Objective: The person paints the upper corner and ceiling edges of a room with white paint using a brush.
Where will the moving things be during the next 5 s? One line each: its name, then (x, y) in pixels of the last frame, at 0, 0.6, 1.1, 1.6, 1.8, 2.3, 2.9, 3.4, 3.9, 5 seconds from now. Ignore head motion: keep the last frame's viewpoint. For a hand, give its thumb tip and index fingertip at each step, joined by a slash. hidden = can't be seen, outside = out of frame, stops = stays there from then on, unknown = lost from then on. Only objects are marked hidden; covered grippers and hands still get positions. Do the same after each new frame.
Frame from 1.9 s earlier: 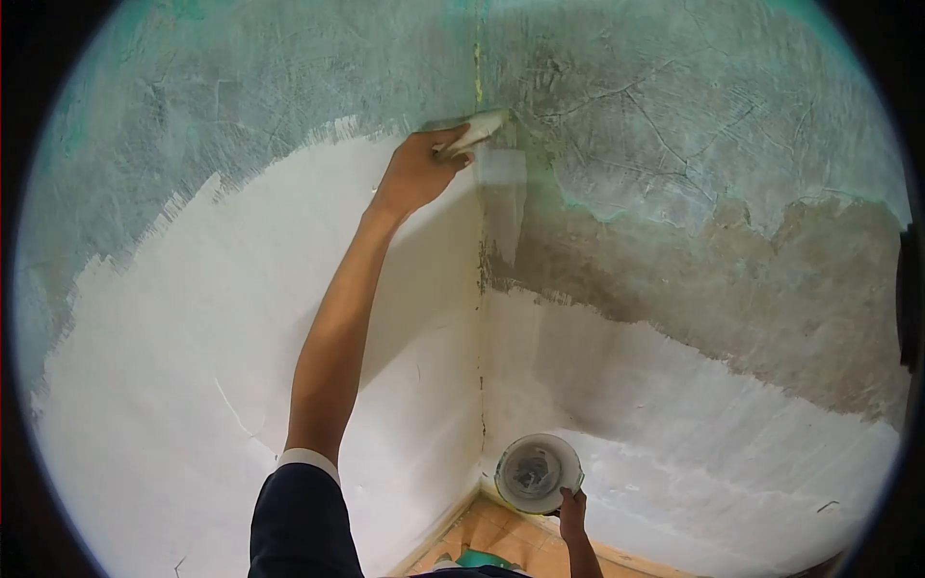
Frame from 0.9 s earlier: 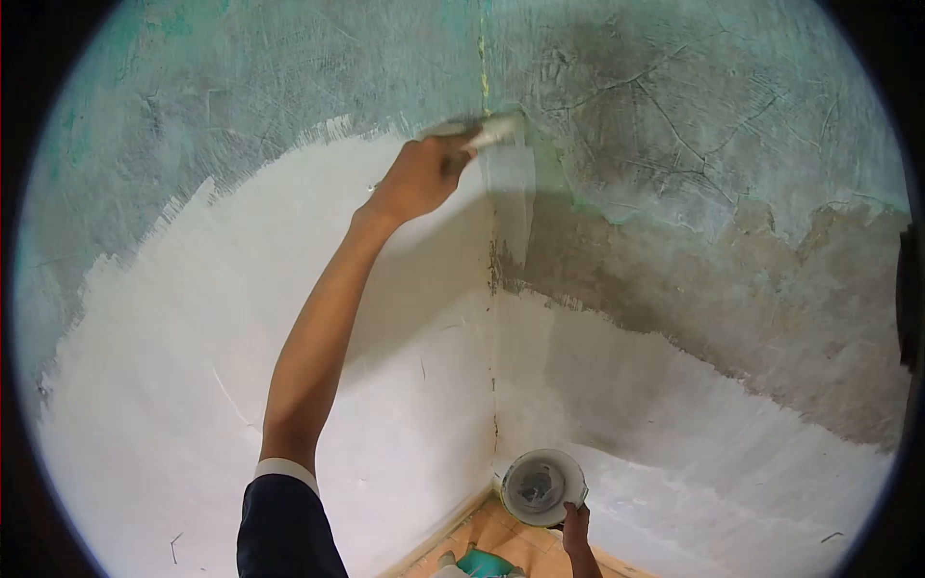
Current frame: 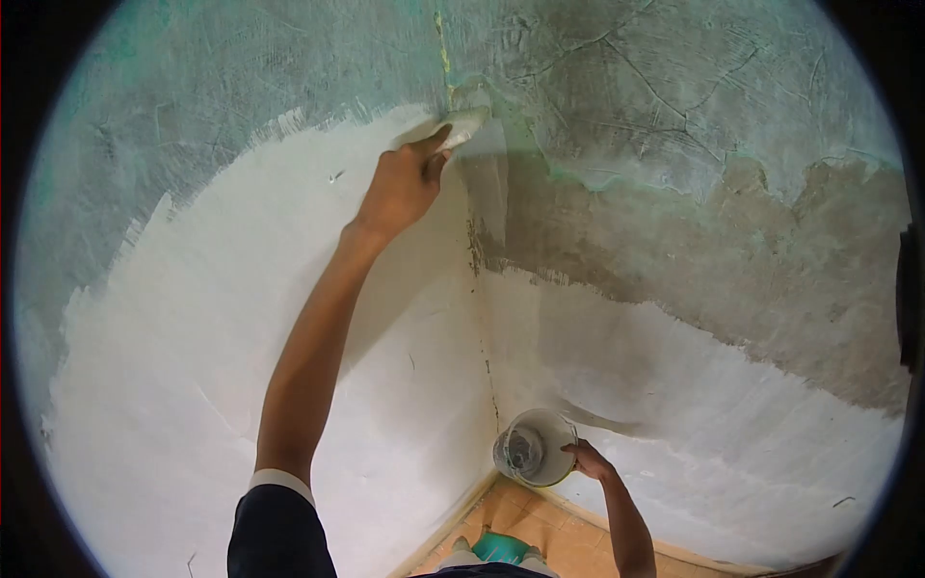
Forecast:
paint brush: (458, 131) (454, 152) (457, 138) (459, 129) (453, 155) (448, 100) (441, 70) (439, 106) (438, 109) (458, 110)
small paint bucket: (536, 448) (538, 467) (549, 469) (543, 473) (543, 473) (542, 468) (542, 470) (552, 476) (547, 477) (543, 477)
left hand: (443, 159)/(444, 133) (432, 175)/(445, 151) (439, 162)/(447, 137) (442, 164)/(452, 148) (434, 163)/(443, 149) (434, 119)/(439, 106) (425, 90)/(432, 79) (428, 128)/(423, 122) (421, 125)/(424, 126) (440, 138)/(447, 115)
right hand: (561, 449)/(555, 448) (560, 477)/(556, 473) (568, 486)/(566, 477) (564, 487)/(562, 479) (564, 486)/(563, 478) (566, 481)/(562, 474) (567, 481)/(563, 475) (574, 486)/(572, 479) (569, 487)/(567, 482) (567, 487)/(565, 481)

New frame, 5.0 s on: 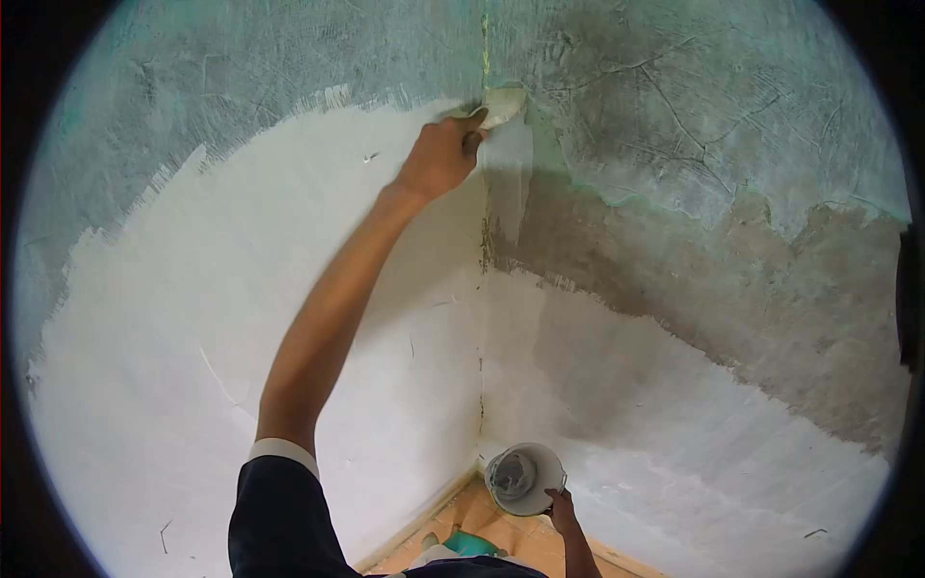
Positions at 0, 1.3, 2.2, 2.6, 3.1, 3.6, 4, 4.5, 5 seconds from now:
paint brush: (496, 111) (486, 181) (481, 216) (491, 317) (476, 434) (498, 245) (501, 277) (499, 277) (487, 238)
small paint bucket: (525, 478) (528, 487) (518, 480) (529, 474) (532, 482) (535, 486) (540, 490) (535, 488) (532, 471)
left hand: (476, 136)/(484, 115) (470, 210)/(482, 185) (469, 234)/(478, 207) (481, 338)/(487, 317) (469, 458)/(467, 435) (498, 273)/(489, 240) (502, 305)/(496, 276) (484, 287)/(493, 270) (482, 273)/(482, 238)
right hand: (547, 490)/(545, 484) (550, 497)/(548, 493) (540, 491)/(537, 486) (550, 489)/(548, 483) (559, 495)/(556, 488) (563, 494)/(560, 486) (566, 497)/(563, 490) (563, 492)/(560, 484) (557, 479)/(555, 473)

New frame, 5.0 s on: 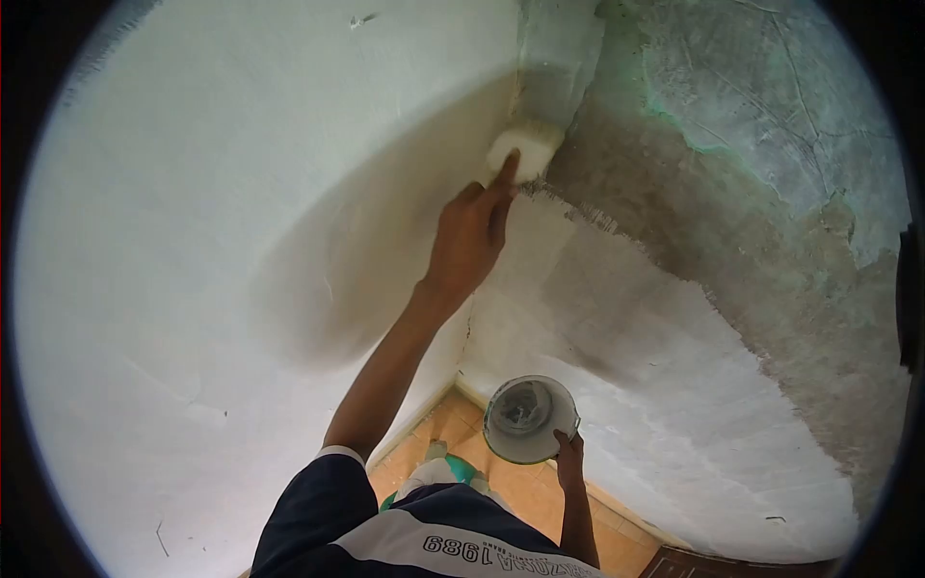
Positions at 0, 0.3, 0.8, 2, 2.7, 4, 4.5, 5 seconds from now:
paint brush: (522, 155) (512, 204) (515, 168) (521, 163) (511, 217) (526, 198) (524, 211) (532, 98)
small paint bucket: (530, 419) (526, 408) (516, 403) (514, 411) (518, 411) (532, 416) (522, 419) (521, 419)
left hand: (510, 200)/(517, 153) (507, 243)/(512, 205) (501, 208)/(514, 173) (501, 190)/(516, 161) (504, 255)/(510, 219) (517, 242)/(526, 201) (510, 227)/(524, 206) (517, 150)/(515, 105)
right hand: (557, 431)/(555, 422) (551, 423)/(549, 414) (541, 417)/(540, 408) (539, 428)/(537, 418) (542, 426)/(542, 416) (557, 429)/(555, 420) stops

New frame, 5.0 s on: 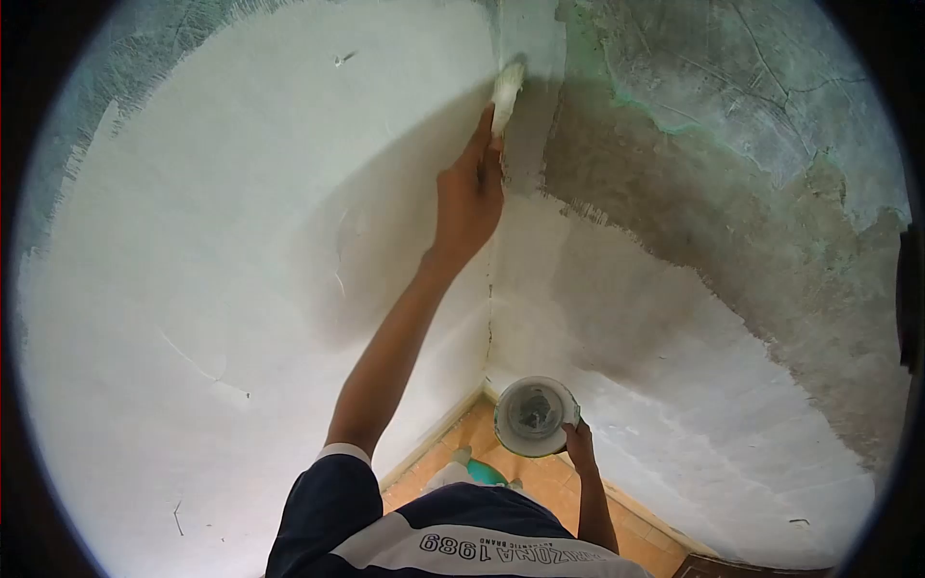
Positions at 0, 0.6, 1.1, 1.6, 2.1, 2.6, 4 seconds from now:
paint brush: (504, 104) (505, 192) (509, 152) (509, 146) (506, 220) (503, 143) (498, 135)
left hand: (496, 152)/(491, 112) (504, 233)/(494, 204) (515, 193)/(503, 164) (510, 194)/(501, 166) (500, 250)/(497, 218) (486, 157)/(495, 140) (484, 169)/(489, 130)

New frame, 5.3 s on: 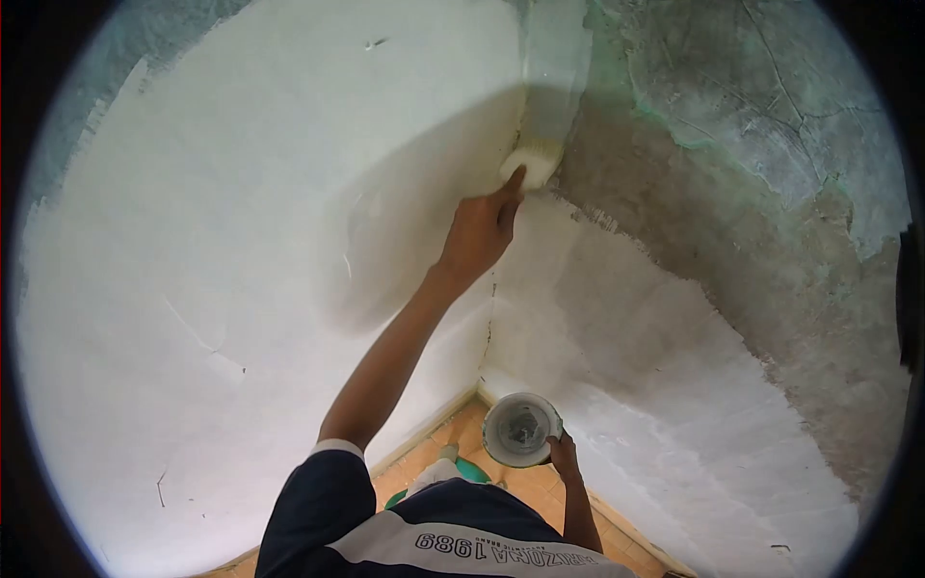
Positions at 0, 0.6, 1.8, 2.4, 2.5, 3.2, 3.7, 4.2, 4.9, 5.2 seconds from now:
paint brush: (528, 169) (516, 212) (525, 197) (518, 197) (515, 219) (519, 112) (510, 268) (519, 397) (517, 421) (510, 434)
left hand: (516, 201)/(522, 173) (503, 226)/(511, 218) (512, 210)/(522, 194) (511, 227)/(516, 196) (507, 247)/(513, 217) (506, 151)/(519, 121) (499, 289)/(504, 266) (501, 418)/(508, 395) (505, 440)/(516, 422) (494, 449)/(501, 445)

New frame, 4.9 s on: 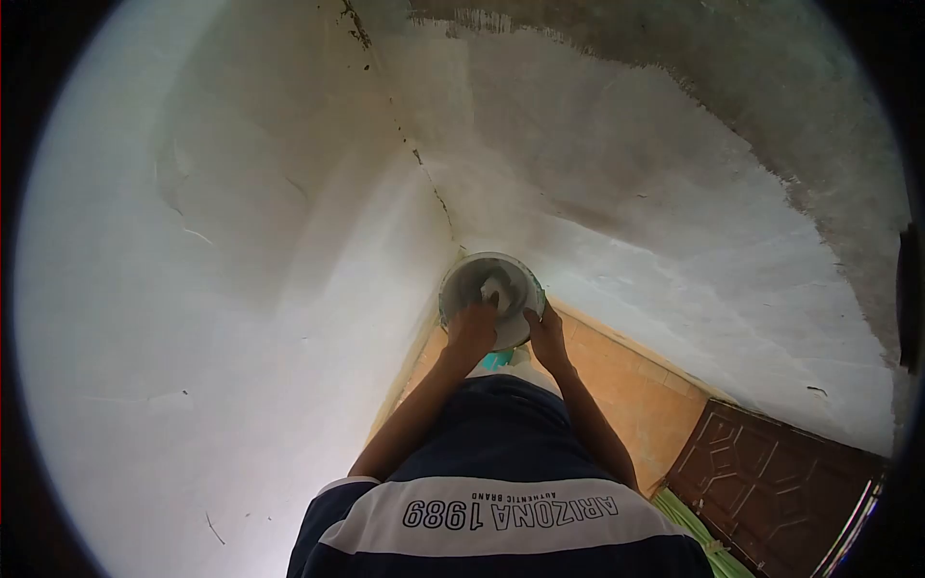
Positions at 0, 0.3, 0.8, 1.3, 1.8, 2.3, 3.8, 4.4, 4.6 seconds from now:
paint brush: (493, 296) (493, 312) (413, 190) outside (364, 50) outside (516, 327) (516, 336) (507, 324)
small paint bucket: (491, 301) (495, 306) (519, 296) (521, 300) (527, 299) (523, 296) (515, 304) (515, 313) (508, 296)
left hand: (486, 323)/(492, 298) (480, 335)/(487, 327) (403, 240)/(398, 215) (342, 41)/outside (397, 106)/(354, 71) (358, 36)/outside (505, 344)/(519, 313) (481, 309)/(474, 266) (473, 307)/(455, 267)
right hand: (528, 311)/(529, 294) (531, 316)/(532, 300) (551, 308)/(550, 293) (554, 312)/(553, 296) (558, 310)/(559, 294) (555, 307)/(555, 290) (551, 312)/(549, 297) (554, 292)/(551, 283) (550, 296)/(567, 273)

